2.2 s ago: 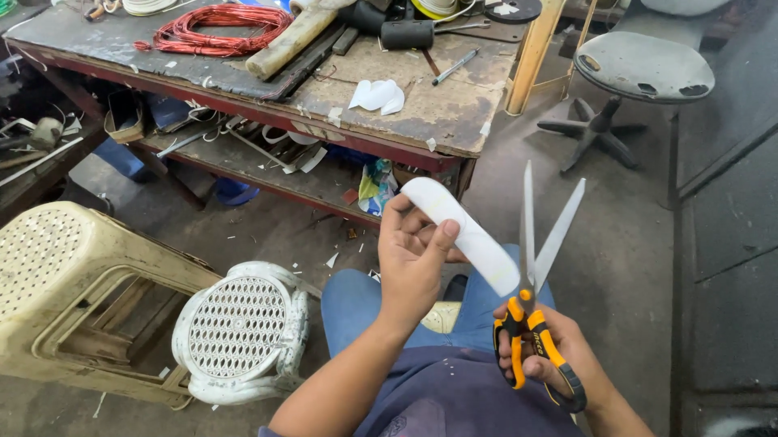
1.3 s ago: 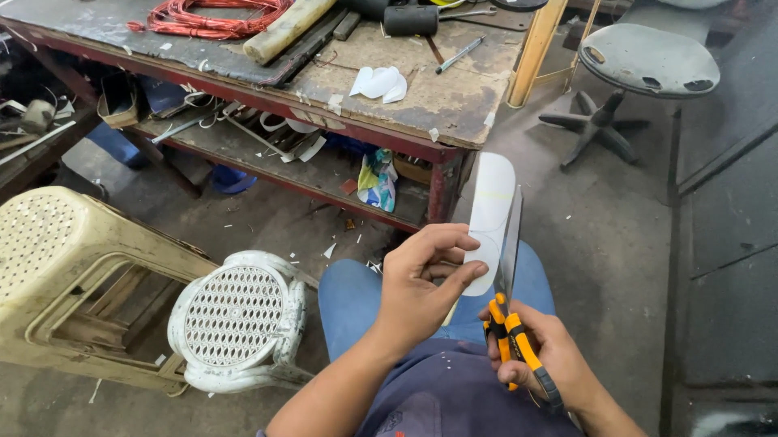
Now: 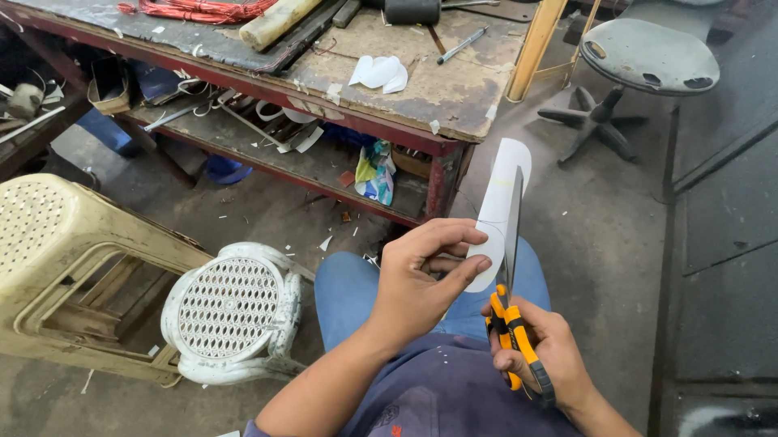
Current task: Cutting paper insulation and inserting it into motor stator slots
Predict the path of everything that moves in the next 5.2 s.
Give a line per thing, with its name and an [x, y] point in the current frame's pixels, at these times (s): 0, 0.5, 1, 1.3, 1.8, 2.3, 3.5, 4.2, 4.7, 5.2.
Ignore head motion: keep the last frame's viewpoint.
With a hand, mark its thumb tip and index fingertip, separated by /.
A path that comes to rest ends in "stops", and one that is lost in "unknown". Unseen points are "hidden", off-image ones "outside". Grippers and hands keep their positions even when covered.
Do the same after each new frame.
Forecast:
orange-handled scissors: [503, 290] [504, 292] [508, 294] [508, 296] [506, 289] [466, 134] [568, 191] [531, 274] [520, 264] [524, 262]
white insulation paper strip: [500, 214] [501, 216] [510, 219] [515, 227] [508, 223] [464, 46] [487, 99] [512, 203] [494, 201] [497, 202]
left hand: [483, 260]/[481, 240] [476, 259]/[479, 243] [473, 256]/[483, 239] [468, 252]/[481, 239] [458, 232]/[479, 226] [419, 59]/[439, 50] [474, 139]/[497, 123] [514, 193]/[507, 179] [508, 198]/[489, 167] [510, 204]/[474, 165]
right hand: [494, 355]/[482, 316] [492, 354]/[488, 320] [493, 356]/[494, 325] [499, 362]/[497, 326] [493, 351]/[495, 320] [453, 187]/[461, 175] [540, 229]/[537, 220] [512, 342]/[501, 285] [511, 332]/[494, 281] [508, 321]/[497, 286]

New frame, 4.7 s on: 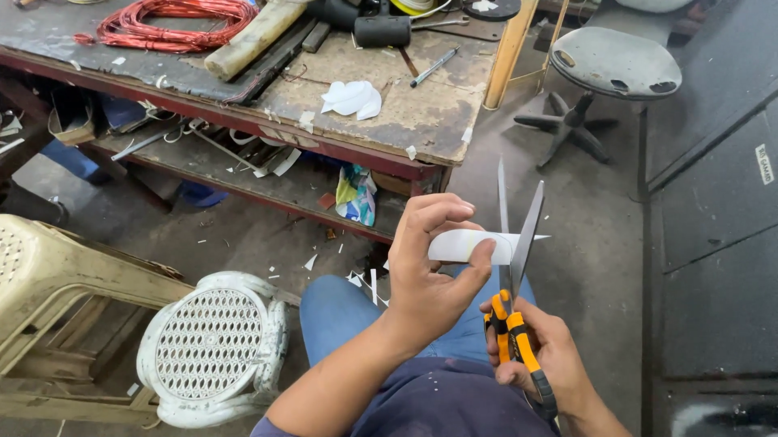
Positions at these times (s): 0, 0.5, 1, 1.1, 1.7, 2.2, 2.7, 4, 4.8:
orange-handled scissors: [506, 296] [509, 294] [507, 295] [507, 294] [506, 300] [507, 298] [511, 299] [516, 228] [417, 76]
white insulation paper strip: [474, 246] [477, 245] [471, 242] [472, 243] [468, 248] [470, 251] [473, 244] [397, 227] [346, 79]
left hand: [488, 241]/[467, 213] [491, 247]/[452, 206] [491, 248]/[498, 245] [491, 247]/[499, 243] [484, 254]/[488, 259] [486, 256]/[483, 270] [489, 257]/[495, 265] [417, 243]/[414, 237] [355, 80]/[339, 73]
right hand: [501, 372]/[481, 312] [498, 360]/[484, 317] [485, 356]/[487, 324] [486, 359]/[488, 326] [502, 380]/[487, 324] [497, 372]/[488, 324] [508, 370]/[497, 327] [512, 281]/[527, 235] [430, 75]/[433, 68]

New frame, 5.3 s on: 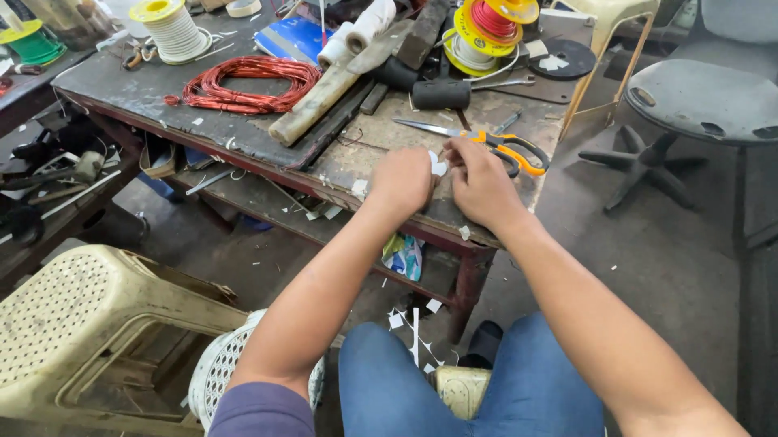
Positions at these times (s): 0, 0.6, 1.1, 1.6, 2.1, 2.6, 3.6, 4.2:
bunch of white cut paper pieces: [435, 164] [421, 177] [426, 180] [407, 119] [369, 176] [362, 241] [414, 337] [407, 326]
left hand: [434, 176]/[417, 168] [429, 171]/[416, 152] [434, 169]/[422, 155] [413, 144]/[404, 127] [366, 161]/[374, 147] [373, 231]/[379, 199] [435, 300]/[441, 278] [421, 306]/[438, 303]
right hand: [458, 170]/[444, 146] [438, 177]/[432, 170] [447, 173]/[441, 165] [457, 163]/[450, 146] [414, 190]/[411, 176] [409, 234]/[400, 226] [432, 384]/[380, 290] [420, 369]/[384, 287]

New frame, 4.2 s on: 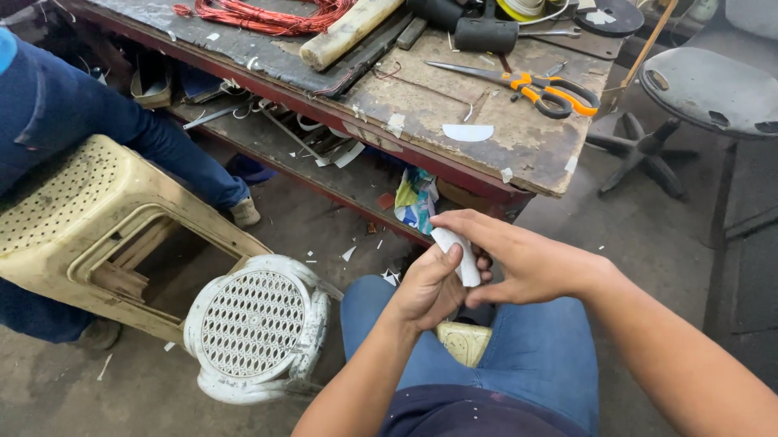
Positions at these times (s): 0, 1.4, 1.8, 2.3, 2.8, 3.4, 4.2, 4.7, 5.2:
bunch of white cut paper pieces: [458, 256] [445, 273] [440, 273] [448, 275] [441, 270] [382, 284] [424, 222] [473, 101] [481, 82]
left hand: [462, 244]/[478, 243] [457, 266]/[472, 242] [452, 264]/[460, 237] [455, 267]/[466, 270] [463, 262]/[471, 248] [400, 279]/[393, 264] [445, 209]/[456, 211] [467, 104]/[474, 97] [476, 97]/[472, 89]
right hand: [463, 301]/[433, 219] [457, 315]/[428, 239] [445, 321]/[421, 233] [450, 317]/[427, 244] [460, 312]/[451, 223] [556, 301]/[556, 279] [547, 315]/[549, 295] [503, 121]/[512, 95] [508, 125]/[510, 101]

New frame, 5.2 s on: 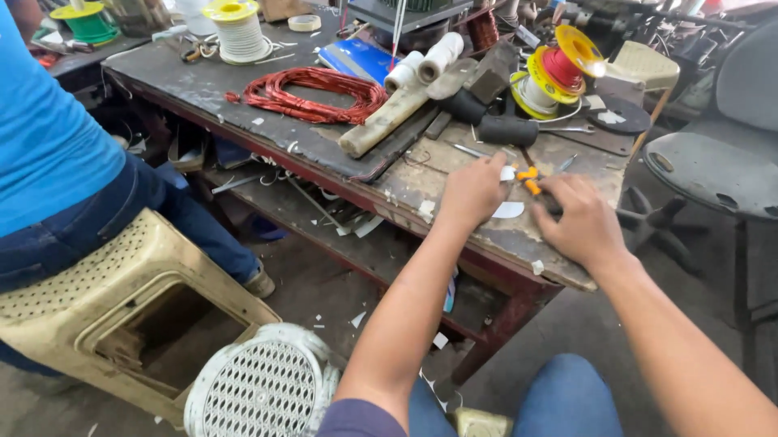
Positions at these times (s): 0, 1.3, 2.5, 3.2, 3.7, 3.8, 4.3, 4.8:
bunch of white cut paper pieces: [507, 174] [681, 104] outside outside outside outside outside outside
left hand: [502, 186]/[498, 178] [694, 82]/[693, 99] outside outside outside outside outside outside
right hand: [535, 213]/[536, 191] [729, 250]/[712, 248] outside outside outside outside outside outside

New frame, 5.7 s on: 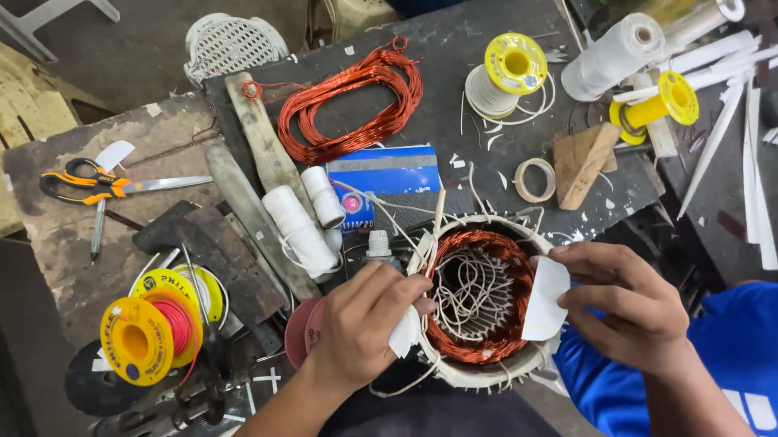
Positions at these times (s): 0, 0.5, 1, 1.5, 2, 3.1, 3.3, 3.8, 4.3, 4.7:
bunch of white cut paper pieces: [405, 330] [429, 329] [434, 323] [433, 323] [436, 318] [423, 316] [421, 315] [432, 302] [436, 302] [436, 296]
single rounded white paper piece: [546, 299] [553, 295] [507, 311] hidden hidden [530, 310] hidden hidden hidden hidden
left hand: [422, 289]/[425, 288] [447, 284]/[437, 286] [450, 282]/[437, 277] [432, 281]/[437, 273] [444, 282]/[437, 278] [433, 285]/[439, 275] [436, 281]/[438, 273] [423, 283]/[439, 273] [416, 273]/[437, 272] [415, 283]/[437, 269]
right hand: [566, 295]/[563, 297] [566, 289]/[573, 297] [518, 319]/[516, 311] [513, 336]/[499, 331] [526, 323]/[501, 335] [509, 353]/[519, 358] [509, 352]/[523, 359] [512, 363]/[492, 352] [509, 352]/[490, 350] [503, 375]/[484, 358]

